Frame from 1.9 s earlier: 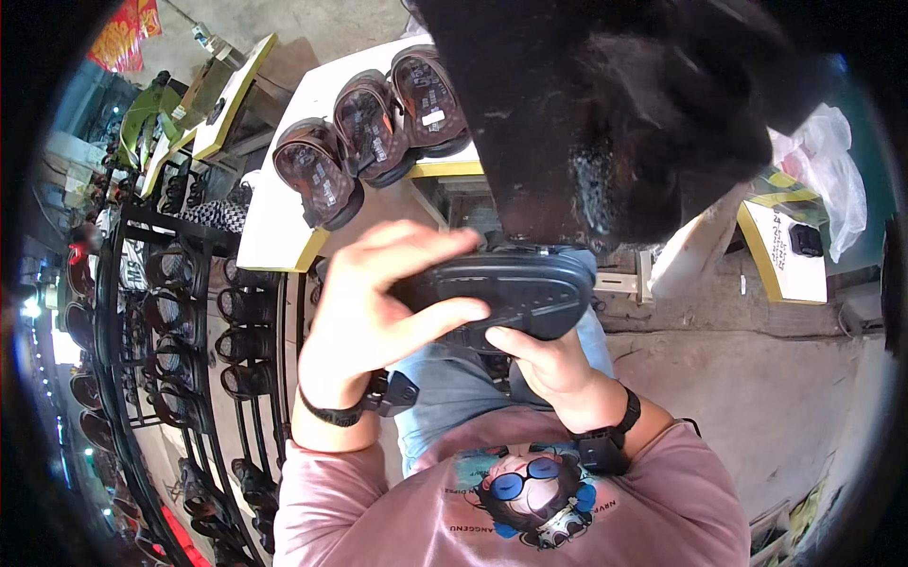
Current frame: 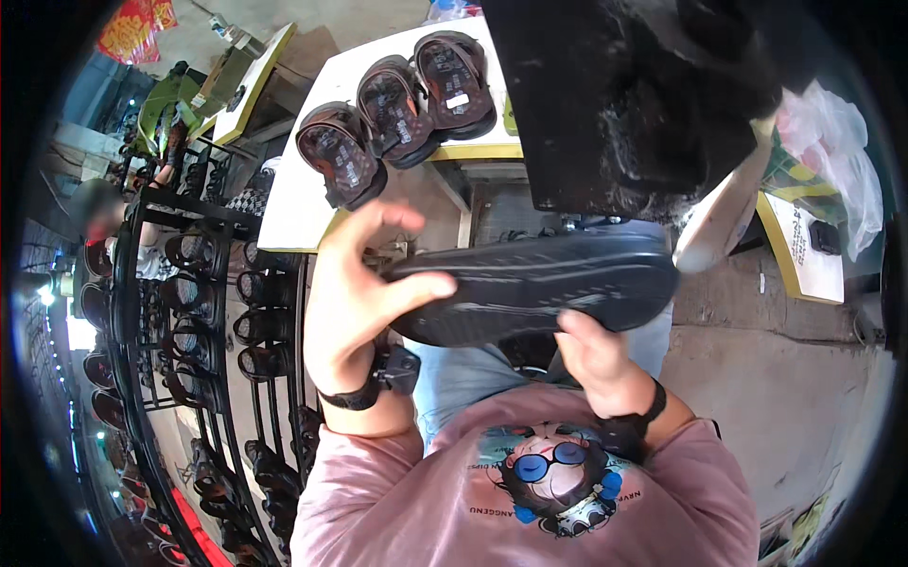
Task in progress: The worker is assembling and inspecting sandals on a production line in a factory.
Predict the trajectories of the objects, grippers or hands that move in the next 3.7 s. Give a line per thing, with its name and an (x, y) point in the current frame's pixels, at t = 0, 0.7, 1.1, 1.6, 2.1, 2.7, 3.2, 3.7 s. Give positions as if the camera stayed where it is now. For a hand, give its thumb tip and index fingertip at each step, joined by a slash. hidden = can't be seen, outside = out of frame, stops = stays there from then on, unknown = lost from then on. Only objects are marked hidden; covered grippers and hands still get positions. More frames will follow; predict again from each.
brown sandal with black sole: (532, 291) (601, 286) (533, 284) (539, 276) (563, 283) (342, 303) (282, 197) (282, 197)
brown sandal with black sole: (340, 153) (340, 153) (340, 153) (340, 153) (340, 153) (340, 153) (317, 161) (501, 341)
left hand: (460, 291)/(422, 231) (540, 295)/(524, 254) (419, 293)/(407, 254) (506, 289)/(477, 227) (554, 296)/(539, 259) (347, 342)/(291, 312) (351, 209)/(347, 180) (517, 377)/(524, 313)
right hand: (559, 319)/(567, 268) (677, 319)/(671, 261) (588, 326)/(597, 265) (511, 309)/(515, 269) (565, 324)/(610, 250) (561, 309)/(576, 249) (512, 309)/(507, 275) (540, 337)/(548, 276)

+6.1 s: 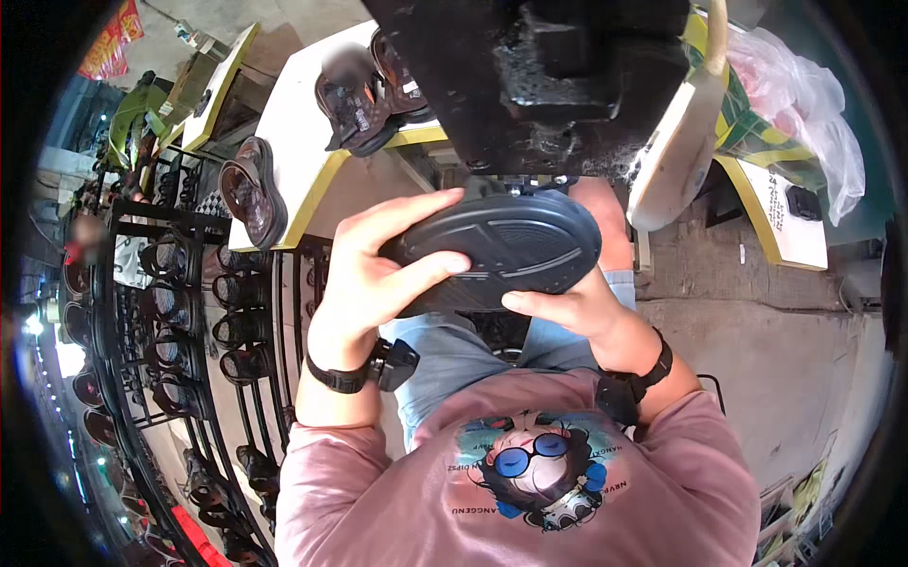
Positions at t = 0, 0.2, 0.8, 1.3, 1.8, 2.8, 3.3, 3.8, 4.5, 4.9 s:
brown sandal with black sole: (497, 252) (500, 254) (530, 245) (558, 242) (503, 259) (521, 262) (285, 140) stops
brown sandal with orange-lined strap: (355, 102) (355, 102) (355, 102) (355, 102) (355, 102) (355, 102) (355, 102) (350, 143) (594, 281) (620, 270)
left hand: (455, 263)/(435, 190) (462, 284)/(430, 229) (533, 295)/(526, 230) (462, 279)/(466, 227) (469, 242)/(419, 194) (474, 248)/(456, 207) (310, 179)/(306, 143) (385, 208)/(379, 188) (578, 297)/(579, 254) (578, 288)/(580, 254)
right hand: (510, 301)/(511, 229) (518, 286)/(539, 233) (536, 251)/(581, 162) (592, 293)/(579, 258) (509, 280)/(515, 222) (552, 258)/(573, 203) (541, 253)/(547, 225) (499, 277)/(500, 245) (554, 444)/(530, 405) (714, 318)/(691, 264)

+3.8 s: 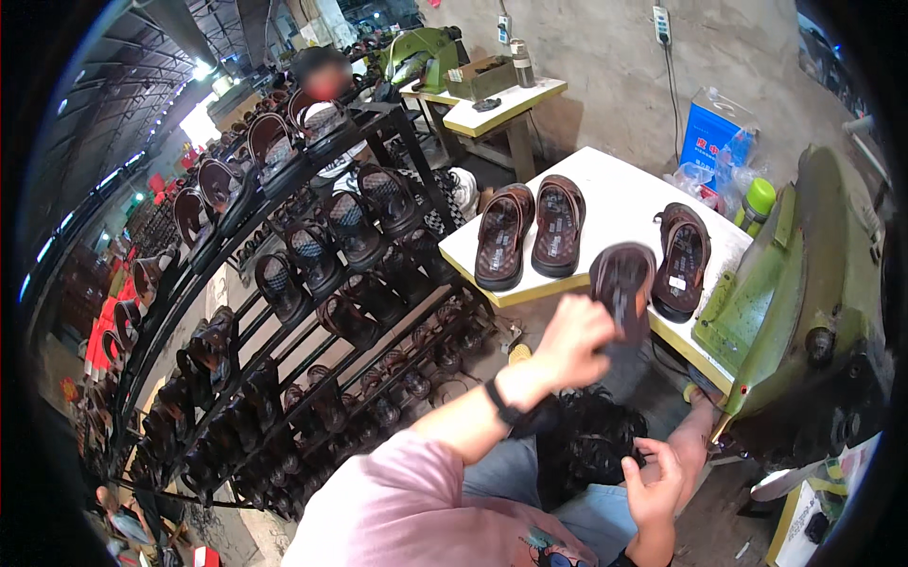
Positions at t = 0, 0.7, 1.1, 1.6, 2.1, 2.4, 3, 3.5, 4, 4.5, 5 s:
brown sandal with orange-lined strap: (621, 291) (693, 509) (698, 510) (696, 490) (655, 439) (672, 451) (681, 474) (679, 471) (659, 447) (676, 469) (638, 411)
left hand: (599, 354)/(613, 340) (672, 512)/(690, 486) (680, 507)/(693, 487) (664, 486)/(680, 438) (600, 348)/(620, 299) (661, 455)/(684, 413) (659, 488)/(687, 445) (624, 464)/(639, 423) (663, 392)/(652, 354) (665, 465)/(670, 438) (626, 430)/(625, 378)
right hand: (625, 462)/(644, 442) outside/(567, 556) outside/(723, 531) (711, 545)/(730, 507) (643, 495)/(673, 453) (631, 468)/(654, 430) (678, 449)/(704, 436) (668, 529)/(684, 488) (617, 455)/(634, 434) (635, 495)/(698, 462) (659, 478)/(698, 447)

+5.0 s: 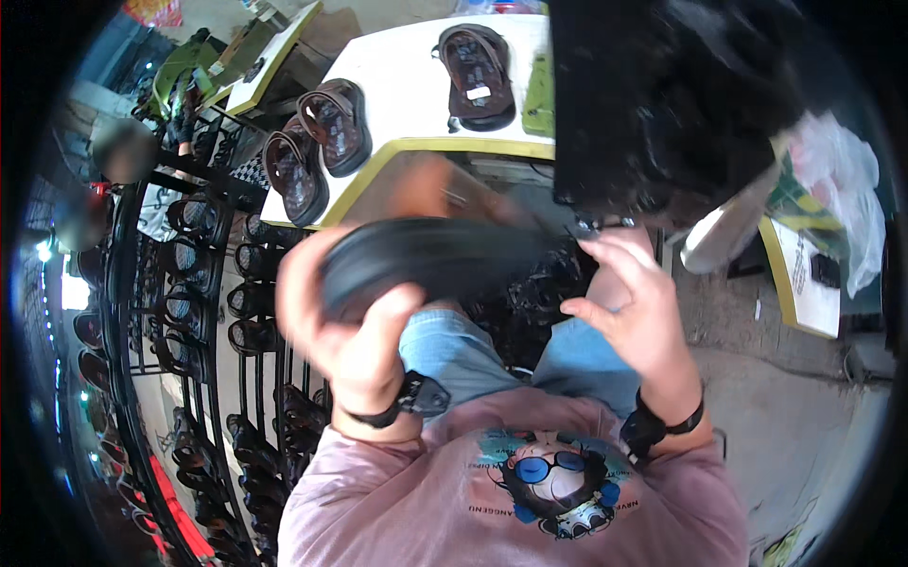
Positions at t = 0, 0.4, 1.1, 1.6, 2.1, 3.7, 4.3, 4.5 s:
brown sandal with orange-lined strap: (426, 252) (387, 92) (382, 100) stops
brown sandal with white sticker: (477, 77) (477, 77) (554, 320) (633, 303) (511, 275) (583, 247) (542, 255) (512, 253)
left hand: (413, 285)/(362, 231) (433, 142)/(432, 112) (558, 369)/(564, 281) (581, 308)/(587, 261) (294, 250)/(371, 173) (569, 279)/(566, 208) (510, 279)/(518, 218) (412, 250)/(432, 214)
right hand: (567, 300)/(592, 242) (576, 286)/(584, 259) (571, 366)/(595, 289) (732, 370)/(710, 311) (583, 325)/(592, 255) (549, 314)/(537, 285) (591, 307)/(579, 285) (562, 301)/(563, 253)

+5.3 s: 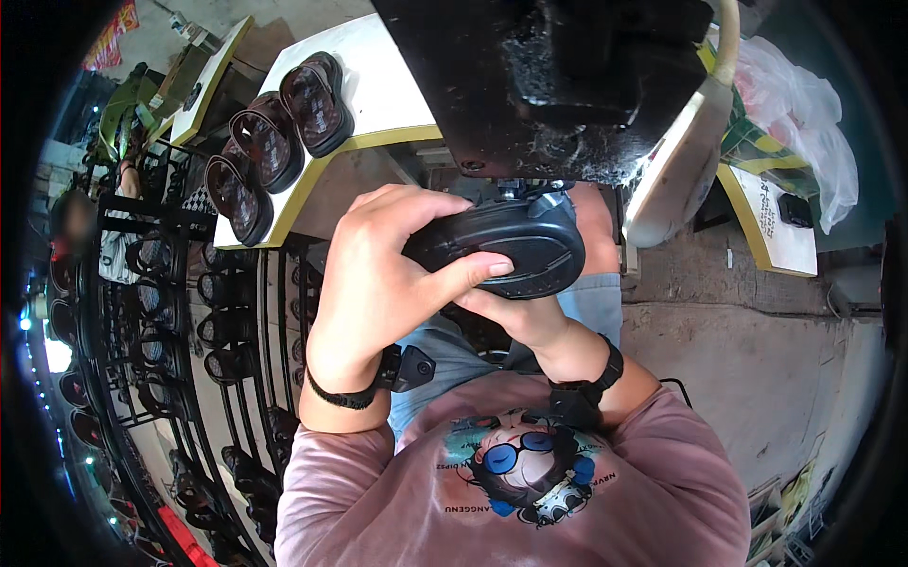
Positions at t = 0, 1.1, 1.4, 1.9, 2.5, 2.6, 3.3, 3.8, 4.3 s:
brown sandal with black sole: (238, 196) (238, 196) (238, 196) (238, 196) (237, 161) (233, 163) (321, 391) hidden hidden
brown sandal with black sole: (268, 140) (268, 140) (268, 140) (268, 140) (284, 136) (283, 141) (344, 374) hidden hidden
brown sandal with orange-lined strap: (316, 103) (316, 103) (316, 103) (316, 103) (316, 103) (330, 106) (380, 329) hidden hidden
brown sandal with white sticker: (504, 248) (508, 272) (343, 156) (363, 89) (366, 72) (378, 65) (390, 280) hidden hidden
left hand: (483, 264)/(452, 208) (466, 263)/(457, 219) (372, 222)/(314, 186) (380, 205)/(363, 175) (285, 132)/(257, 140) (276, 134)/(255, 139) (342, 389)/(336, 390) (308, 363)/(302, 377) (342, 351)/(332, 353)
right hand: (457, 292)/(457, 242) (533, 277)/(544, 217) (643, 322)/(630, 329) (651, 336)/(646, 339) (367, 102)/(403, 58) (355, 92)/(398, 57) (409, 309)/(425, 300) (307, 305)/(303, 284) (318, 331)/(321, 317)

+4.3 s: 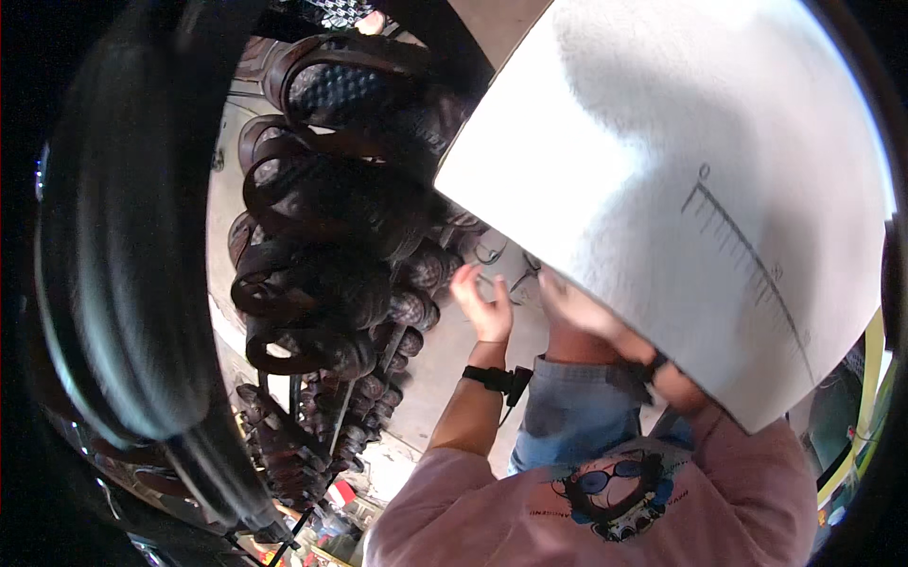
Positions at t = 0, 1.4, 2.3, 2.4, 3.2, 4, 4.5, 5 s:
dark brown sandal with black sole: hidden (756, 475) (771, 552) (785, 550) (825, 488) hidden hidden (827, 496)
left hand: (481, 274)/(458, 267) (721, 506)/(795, 454) unknown
right hand: (480, 251)/(492, 226) (641, 316)/(650, 284) (759, 536)/(799, 502) (752, 554)/(796, 513) (811, 505)/(832, 464) unknown

